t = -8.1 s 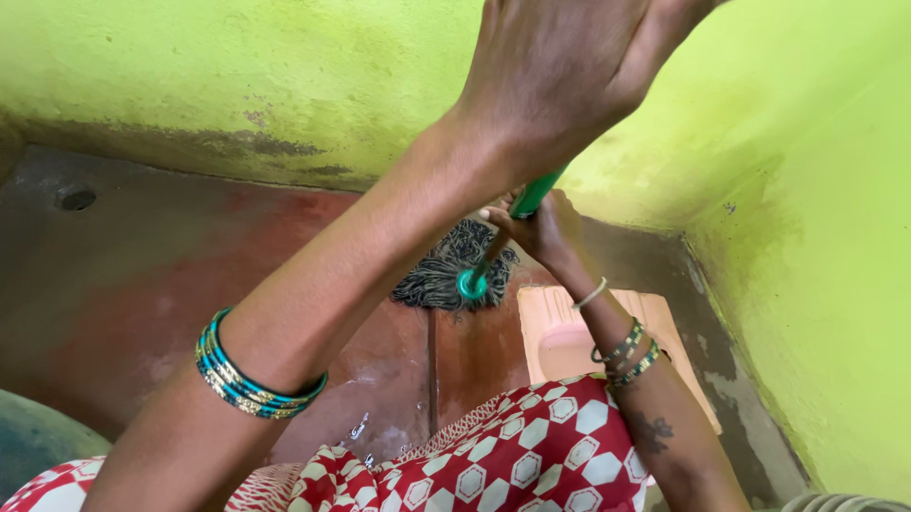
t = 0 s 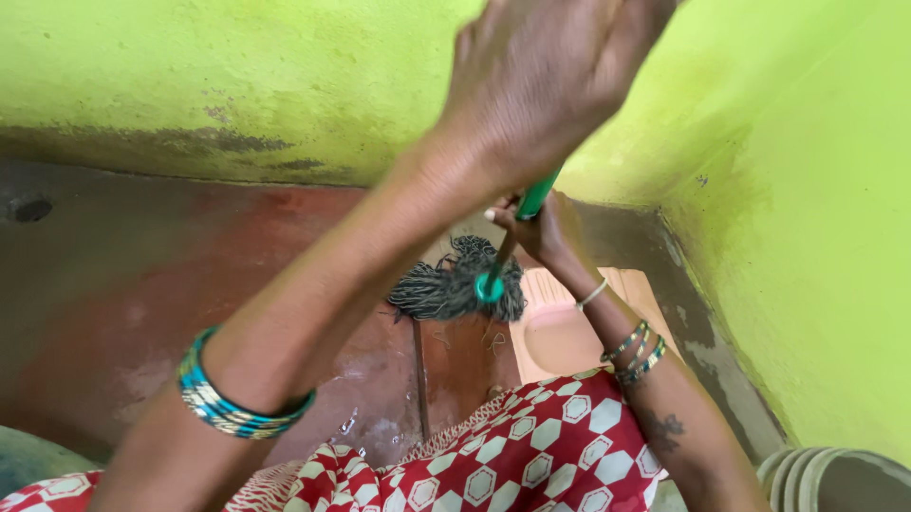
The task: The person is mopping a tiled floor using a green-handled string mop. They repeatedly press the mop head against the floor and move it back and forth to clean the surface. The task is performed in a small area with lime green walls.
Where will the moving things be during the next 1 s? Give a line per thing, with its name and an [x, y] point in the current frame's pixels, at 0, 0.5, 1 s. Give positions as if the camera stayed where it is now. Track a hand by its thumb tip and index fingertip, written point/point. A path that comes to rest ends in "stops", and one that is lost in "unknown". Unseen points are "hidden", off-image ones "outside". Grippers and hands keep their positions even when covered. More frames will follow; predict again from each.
green-handled string mop: [505, 250] [510, 256] [472, 242]
left hand: outside/[627, 12] [666, 109]/[654, 33] outside
right hand: [483, 215]/[499, 212] [482, 190]/[498, 182] [470, 203]/[481, 188]

